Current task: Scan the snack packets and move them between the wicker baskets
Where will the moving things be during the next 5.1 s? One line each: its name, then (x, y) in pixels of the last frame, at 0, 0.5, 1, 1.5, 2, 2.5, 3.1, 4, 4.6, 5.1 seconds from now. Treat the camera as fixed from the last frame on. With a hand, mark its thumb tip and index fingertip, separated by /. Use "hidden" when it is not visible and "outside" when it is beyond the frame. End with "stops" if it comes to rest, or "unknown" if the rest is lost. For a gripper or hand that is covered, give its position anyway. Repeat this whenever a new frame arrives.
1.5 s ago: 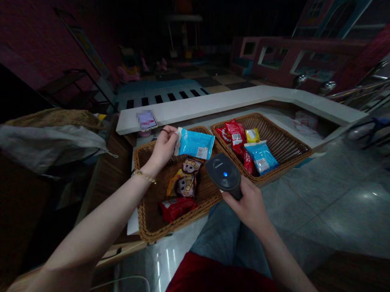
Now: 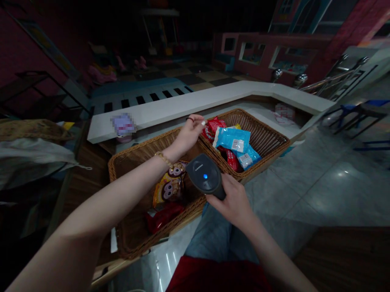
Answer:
yellow cartoon snack packet: (175, 170) (175, 170) (174, 173) (181, 158) (180, 164) (177, 154) (178, 153) (177, 144) (253, 148) (253, 148)
left hand: (204, 122)/(204, 119) (182, 163)/(182, 160) (185, 167)/(180, 168) (176, 154)/(181, 153) (179, 156)/(180, 150) (173, 142)/(177, 139) (178, 138)/(182, 139) (175, 129)/(177, 133) (208, 130)/(212, 120) unknown

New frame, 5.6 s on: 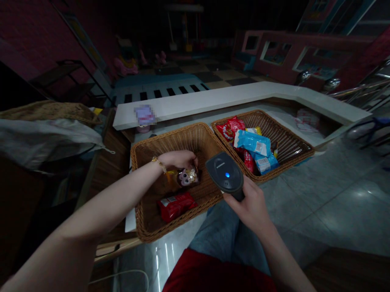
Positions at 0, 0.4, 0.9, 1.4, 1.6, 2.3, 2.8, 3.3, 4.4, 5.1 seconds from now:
yellow cartoon snack packet: (184, 176) (195, 160) (195, 168) (196, 175) (196, 151) (197, 143) (197, 144) (227, 126) (251, 127) (251, 127)
red snack packet: (177, 205) (177, 205) (177, 205) (177, 205) (177, 205) (177, 205) (177, 205) (177, 205) (177, 206) (195, 180)
left hand: (190, 170)/(195, 172) (197, 165)/(200, 159) unknown

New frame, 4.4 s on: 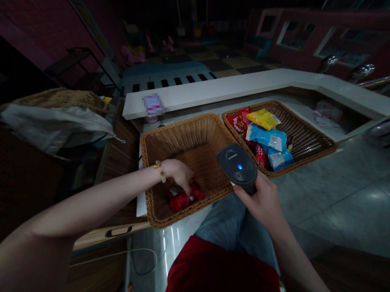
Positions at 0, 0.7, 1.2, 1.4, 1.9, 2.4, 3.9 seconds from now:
black handheld barcode scanner: (238, 166) (237, 165) (236, 165) (236, 165) (235, 165) (234, 165) (250, 174)
red snack packet: (185, 196) (202, 171) (206, 173) (205, 174) (203, 156) (214, 131) (260, 115)
left hand: (190, 204)/(184, 193) (199, 168)/(199, 166) (202, 166)/(200, 167) (203, 170)/(202, 170) (201, 153)/(206, 147) (209, 131)/(205, 124) (249, 112)/(246, 102)
right hand: (236, 182)/(239, 182) (236, 181)/(239, 181) (236, 181)/(239, 180) (236, 180)/(238, 180) (236, 181)/(238, 180) (235, 180)/(237, 179) (249, 190)/(249, 185)

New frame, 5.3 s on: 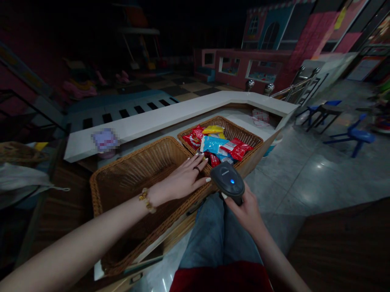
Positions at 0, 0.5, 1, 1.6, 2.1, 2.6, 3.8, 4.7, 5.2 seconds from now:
black handheld barcode scanner: (229, 180) (240, 182) (247, 182) (247, 178) (249, 177) (230, 174) (246, 173) (237, 176) (232, 177)
light blue snack packet: (215, 145) (215, 145) (215, 145) (215, 145) (215, 145) (215, 145) (215, 145) (215, 146) (208, 148)
red snack packet: (236, 149) (236, 149) (236, 149) (236, 149) (222, 150) (205, 153) (174, 161) (171, 172) (171, 172)
left hand: (210, 180)/(208, 160) (223, 159)/(219, 140) (229, 155)/(234, 146) (222, 145)/(219, 146) (209, 141)/(210, 139) (192, 145)/(191, 143) (176, 138)/(177, 141) (200, 150)/(204, 148) (191, 147)/(196, 144)
right hand: (226, 196)/(225, 186) (235, 196)/(233, 192) (242, 197)/(239, 193) (238, 193)/(237, 189) (239, 191)/(238, 194) (227, 190)/(227, 192) (238, 187)/(241, 196) (232, 191)/(234, 197) (230, 193)/(230, 193)

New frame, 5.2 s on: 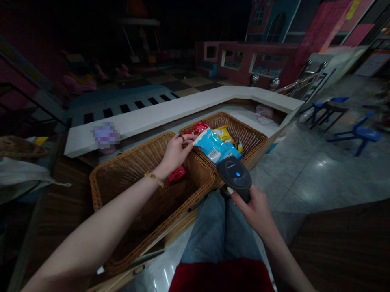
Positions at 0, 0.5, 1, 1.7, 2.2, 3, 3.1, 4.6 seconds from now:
black handheld barcode scanner: (235, 175) (235, 175) (241, 173) (240, 165) (231, 163) (220, 160) stops
light blue snack packet: (210, 145) (211, 145) (180, 136) (178, 190) stops
red snack packet: (201, 127) (201, 127) (201, 127) (201, 127) (206, 134) (189, 137) (189, 137) (166, 170)
left hand: (193, 144)/(198, 140) (194, 143)/(197, 140) (163, 116)/(161, 112) (200, 136)/(197, 126) (201, 129)/(200, 120) (183, 145)/(178, 141) (183, 145)/(178, 141) (172, 157)/(169, 159)
right hand: (233, 191)/(233, 191) (233, 191)/(234, 192) (238, 189)/(239, 192) (235, 180)/(237, 181) (228, 179)/(229, 177) (220, 176)/(219, 174) (218, 178)/(218, 175) (220, 180)/(219, 177)

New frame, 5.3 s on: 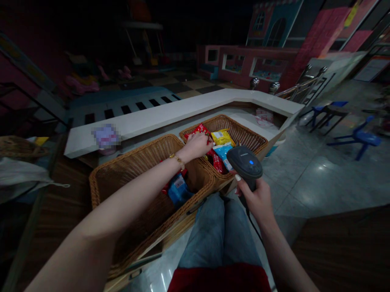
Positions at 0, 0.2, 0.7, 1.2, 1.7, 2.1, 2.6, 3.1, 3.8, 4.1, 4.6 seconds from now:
black handheld barcode scanner: (245, 164) (245, 163) (234, 168) (219, 174) (215, 174) (215, 175) (218, 175) (220, 175) (224, 175) (223, 176) (221, 174)
yellow cartoon snack packet: (222, 137) (222, 137) (222, 137) (222, 137) (222, 137) (222, 137) (222, 137) (222, 137) (218, 133) (208, 137) (201, 144)
light blue snack packet: (224, 154) (225, 154) (206, 137) (194, 142) (193, 141) (194, 141) (169, 169) (179, 180) stops
left hand: (213, 145)/(212, 147) (215, 148)/(215, 149) (190, 132)/(187, 134) (179, 139)/(176, 141) (177, 141)/(176, 142) (178, 140)/(176, 141) (167, 135)/(166, 138) (200, 142)/(200, 138) (209, 130)/(209, 129) (192, 134)/(189, 132) (187, 141)/(183, 140)
right hand: (236, 176)/(236, 181) (236, 177)/(235, 177) (227, 183)/(228, 184) (219, 190)/(218, 187) (216, 190)/(215, 188) (217, 191)/(215, 187) (218, 191)/(217, 186) (221, 191)/(219, 186) (224, 190)/(223, 187) (223, 191)/(222, 187) (220, 190)/(219, 187)

